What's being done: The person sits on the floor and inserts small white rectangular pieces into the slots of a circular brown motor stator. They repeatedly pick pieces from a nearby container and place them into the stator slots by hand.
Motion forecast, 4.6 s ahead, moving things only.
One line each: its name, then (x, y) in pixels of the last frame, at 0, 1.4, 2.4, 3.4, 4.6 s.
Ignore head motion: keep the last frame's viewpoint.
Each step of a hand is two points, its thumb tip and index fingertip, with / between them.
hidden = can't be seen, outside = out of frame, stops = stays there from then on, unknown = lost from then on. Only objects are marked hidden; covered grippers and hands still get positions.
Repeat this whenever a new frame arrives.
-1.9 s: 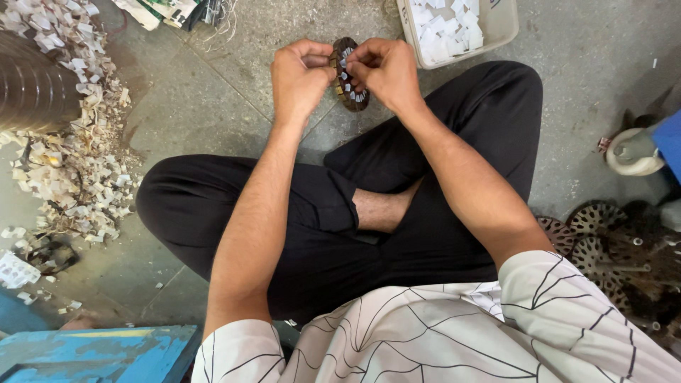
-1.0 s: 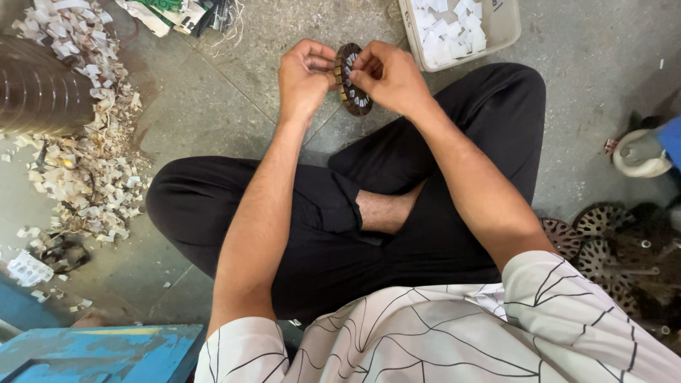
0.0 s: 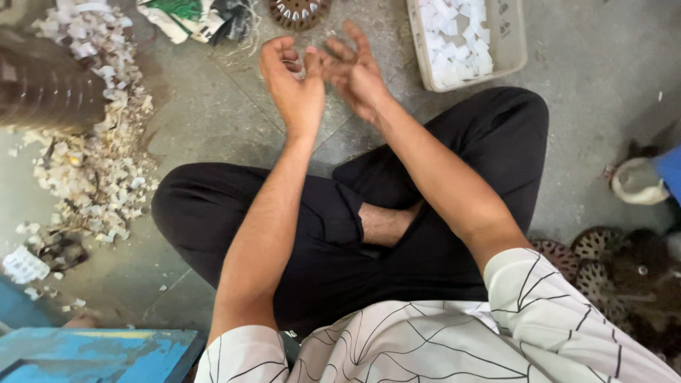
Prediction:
brown slotted stator with shaft: hidden (583, 249) (345, 73) (327, 75) (336, 76)
handful of white insulation pieces: hidden hidden hidden (428, 32) (367, 69)
left hand: (310, 48)/(290, 39) (338, 63)/(333, 50) (314, 46)/(319, 56) (299, 51)/(305, 62) (356, 72)/(357, 62)
right hand: (330, 67)/(345, 24) (618, 260)/(600, 255) (461, 86)/(477, 45) (417, 33)/(423, 29) (368, 74)/(361, 56)

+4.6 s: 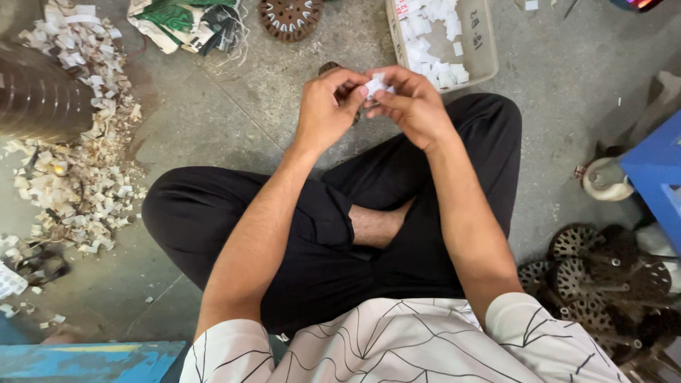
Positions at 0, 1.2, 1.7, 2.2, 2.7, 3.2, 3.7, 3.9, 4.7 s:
handful of white insulation pieces: (378, 87) hidden hidden hidden hidden hidden (368, 85) (372, 90) (375, 105)
small white insulation piece: hidden (360, 73) (360, 80) (357, 89) (359, 73) (338, 91) (344, 90) (345, 91) hidden
left hand: (366, 89)/(368, 80) (357, 77)/(352, 74) (357, 81)/(355, 78) (353, 91)/(350, 92) (343, 77)/(338, 70) (330, 76)/(330, 77) (328, 78)/(330, 74) (327, 85)/(332, 74) (369, 105)/(369, 95)
right hand: (378, 92)/(372, 74) (365, 76)/(369, 74) (364, 80)/(368, 76) (361, 87)/(366, 87) (363, 76)/(363, 64) (345, 93)/(344, 84) (351, 97)/(349, 77) (353, 93)/(353, 85) (386, 48)/(343, 64)

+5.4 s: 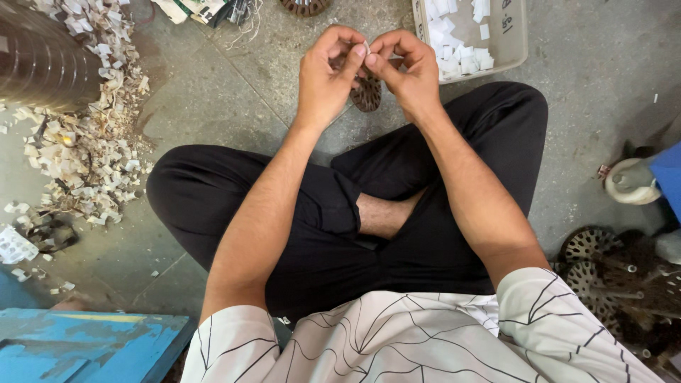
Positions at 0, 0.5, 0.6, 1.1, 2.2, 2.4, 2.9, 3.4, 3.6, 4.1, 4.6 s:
small white insulation piece: (366, 48) (370, 53) (369, 53) (366, 63) (359, 68) (358, 69) (356, 74) hidden hidden hidden hidden
small white insulation piece: hidden hidden hidden hidden hidden hidden hidden hidden hidden (359, 68) (363, 54)
left hand: (363, 48)/(363, 43) (366, 56)/(365, 52) (366, 56)/(364, 53) (363, 62)/(359, 64) (347, 71)/(346, 56) (346, 72)/(345, 56) (347, 74)/(346, 55) (382, 89)/(380, 80) (379, 83)/(378, 75) (356, 53)/(362, 51) (358, 56)/(363, 34)
right hand: (368, 58)/(373, 51) (375, 52)/(379, 47) (374, 53)/(378, 49) (372, 62)/(376, 62) (363, 74)/(364, 65) (365, 76)/(367, 59) (363, 69)/(363, 66) (395, 33)/(360, 48) (395, 35)/(360, 50) (367, 67)/(366, 58) (364, 75)/(372, 58)

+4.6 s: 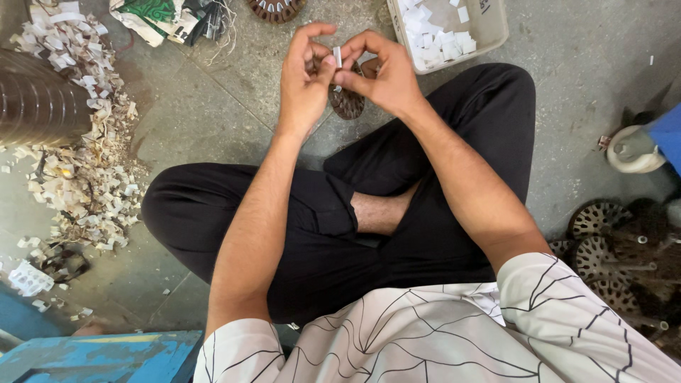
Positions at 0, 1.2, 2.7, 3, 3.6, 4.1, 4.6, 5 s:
brown slotted stator with shaft: (345, 87) (345, 87) (341, 73) (343, 78) (346, 82) (352, 86) stops
small white insulation piece: (337, 57) (342, 64) (337, 69) (338, 72) (341, 78) hidden hidden hidden
left hand: (333, 60)/(335, 38) (336, 64)/(335, 65) (326, 67)/(326, 65) (327, 73)/(326, 64) (326, 89)/(324, 68) (357, 82)/(358, 73) (367, 85)/(358, 79) (343, 58)/(340, 54)
right hand: (341, 78)/(347, 60) (347, 63)/(352, 62) (347, 68)/(342, 61) (344, 76)/(344, 67) (346, 78)/(347, 72) (382, 24)/(341, 48) (373, 33)/(347, 67) (360, 46)/(350, 67)

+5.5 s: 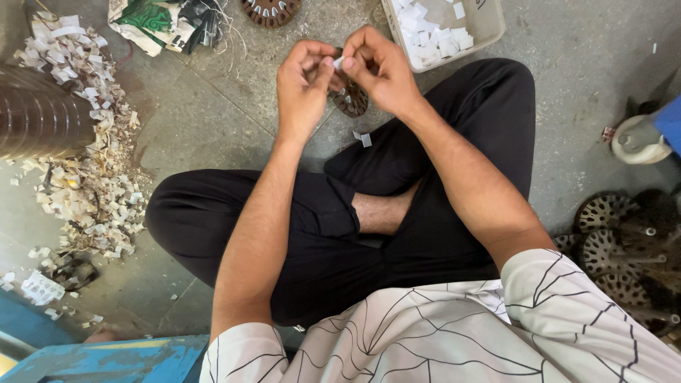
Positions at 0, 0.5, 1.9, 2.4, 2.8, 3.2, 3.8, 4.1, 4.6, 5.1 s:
small white insulation piece: (338, 63) (341, 56) (339, 69) (340, 73) (335, 72) (337, 78) hidden hidden hidden hidden
small white insulation piece: (358, 135) (358, 135) (358, 135) (358, 135) (358, 135) (358, 135) (368, 133) (374, 132) (349, 80) (343, 65)
left hand: (331, 58)/(332, 50) (337, 59)/(336, 58) (327, 61)/(328, 61) (332, 64)/(332, 67) (329, 65)/(329, 65) (329, 67)/(326, 68) (331, 68)/(322, 62) (345, 73)/(340, 60) (346, 68)/(347, 61) (337, 59)/(344, 56)
right hand: (345, 61)/(349, 57) (348, 58)/(351, 54) (345, 71)/(346, 61) (345, 79)/(346, 61) (344, 76)/(344, 69) (348, 80)/(347, 74) (375, 134)/(375, 119) (372, 129)/(375, 118) (354, 85)/(355, 70) (343, 78)/(348, 71)

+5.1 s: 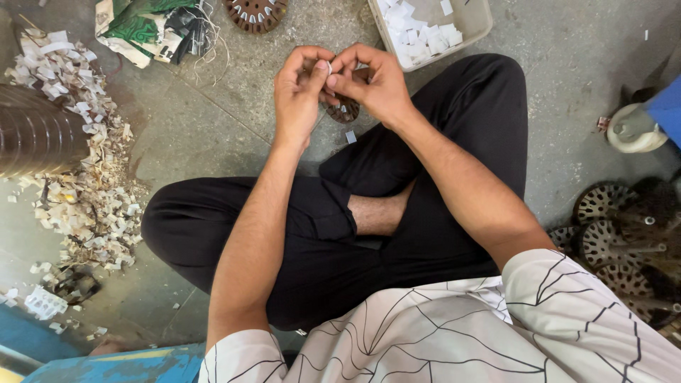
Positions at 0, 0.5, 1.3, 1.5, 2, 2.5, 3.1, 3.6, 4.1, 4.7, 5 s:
brown slotted stator with shaft: (339, 90) (339, 90) (339, 90) (339, 90) (336, 87) (337, 76) (340, 76) stops
left hand: (324, 62)/(331, 58) (331, 65)/(330, 60) (329, 75)/(326, 78) (330, 76)/(328, 71) (322, 72)/(319, 71) (318, 72)/(318, 70) (318, 71)/(318, 68) (319, 72)/(319, 69) (318, 70)/(317, 66) (318, 71)/(313, 65) (326, 72)/(319, 63)
right hand: (331, 81)/(336, 73) (341, 59)/(344, 57) (335, 76)/(336, 70) (339, 70)/(338, 60) (343, 70)/(341, 57) (338, 69)/(338, 62) (341, 79)/(340, 62) (340, 79)/(338, 70) (354, 143)/(356, 131) (339, 143)/(351, 134) (350, 142)/(352, 136)

